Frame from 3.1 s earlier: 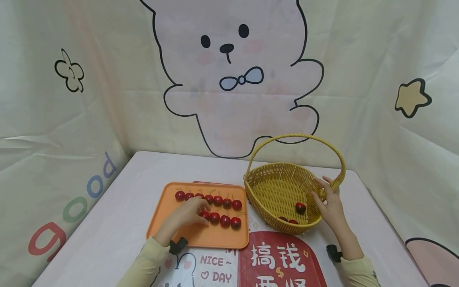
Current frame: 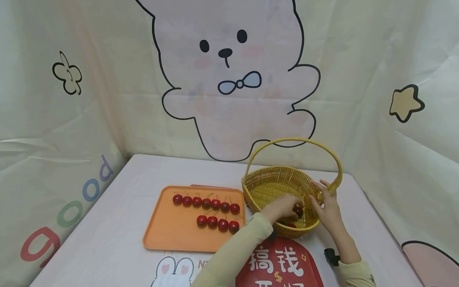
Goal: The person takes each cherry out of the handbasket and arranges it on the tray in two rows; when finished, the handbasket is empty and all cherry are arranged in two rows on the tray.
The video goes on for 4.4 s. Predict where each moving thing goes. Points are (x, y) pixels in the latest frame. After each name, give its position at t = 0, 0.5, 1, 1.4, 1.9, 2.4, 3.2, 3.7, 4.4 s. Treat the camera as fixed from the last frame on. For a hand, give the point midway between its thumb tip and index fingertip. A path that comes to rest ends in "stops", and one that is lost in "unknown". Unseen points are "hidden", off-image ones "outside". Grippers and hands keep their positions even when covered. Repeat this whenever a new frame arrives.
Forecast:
dark red cherry: (298, 210) (297, 208) (299, 207) (298, 208) (288, 210) (268, 212) (228, 211) (209, 210) (194, 211)
left hand: (305, 214) (304, 213) (306, 212) (306, 212) (296, 213) (276, 215) (235, 215) (216, 214) (198, 215)

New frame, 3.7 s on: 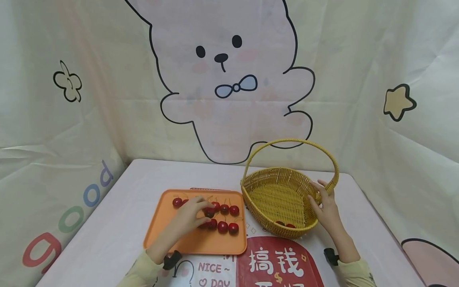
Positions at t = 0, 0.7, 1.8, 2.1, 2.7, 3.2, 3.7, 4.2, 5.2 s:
dark red cherry: (209, 212) (193, 213) (192, 220) stops
red cherry: (280, 224) (280, 224) (280, 224) (280, 224) (280, 224) (280, 224) (280, 224) (281, 223) (284, 207)
left hand: (215, 215) (198, 218) (197, 222) (201, 219) (239, 214) (272, 209) (285, 215) (286, 223) (290, 212)

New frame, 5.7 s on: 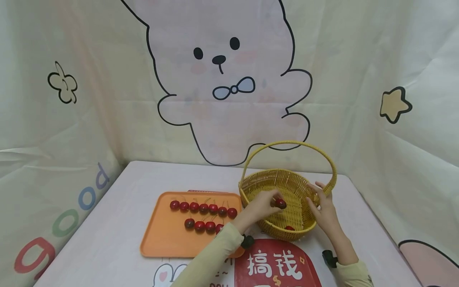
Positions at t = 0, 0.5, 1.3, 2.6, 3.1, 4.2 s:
red cherry: (280, 204) (275, 202) (255, 202) (204, 208) (186, 213) (180, 222)
left hand: (287, 207) (281, 203) (263, 204) (212, 210) (193, 217) (185, 226)

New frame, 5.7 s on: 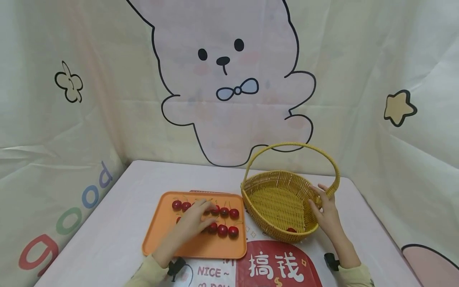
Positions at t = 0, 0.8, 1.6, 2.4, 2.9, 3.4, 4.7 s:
red cherry: (291, 230) (291, 230) (291, 230) (294, 229) (295, 224) (296, 215) (284, 204)
left hand: (220, 216) (272, 219) (297, 225) (299, 232) (300, 228) (303, 217) (292, 206)

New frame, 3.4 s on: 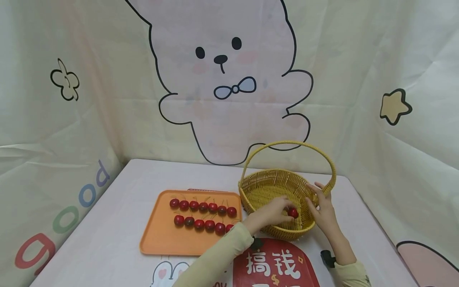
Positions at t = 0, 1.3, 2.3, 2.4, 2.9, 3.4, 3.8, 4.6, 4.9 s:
red cherry: (293, 213) (281, 202) (250, 199) (246, 199) (230, 198) (214, 201) (198, 205) (175, 212) (170, 217)
left hand: (300, 215) (289, 204) (257, 202) (253, 203) (237, 202) (219, 205) (206, 207) (181, 215) (176, 218)

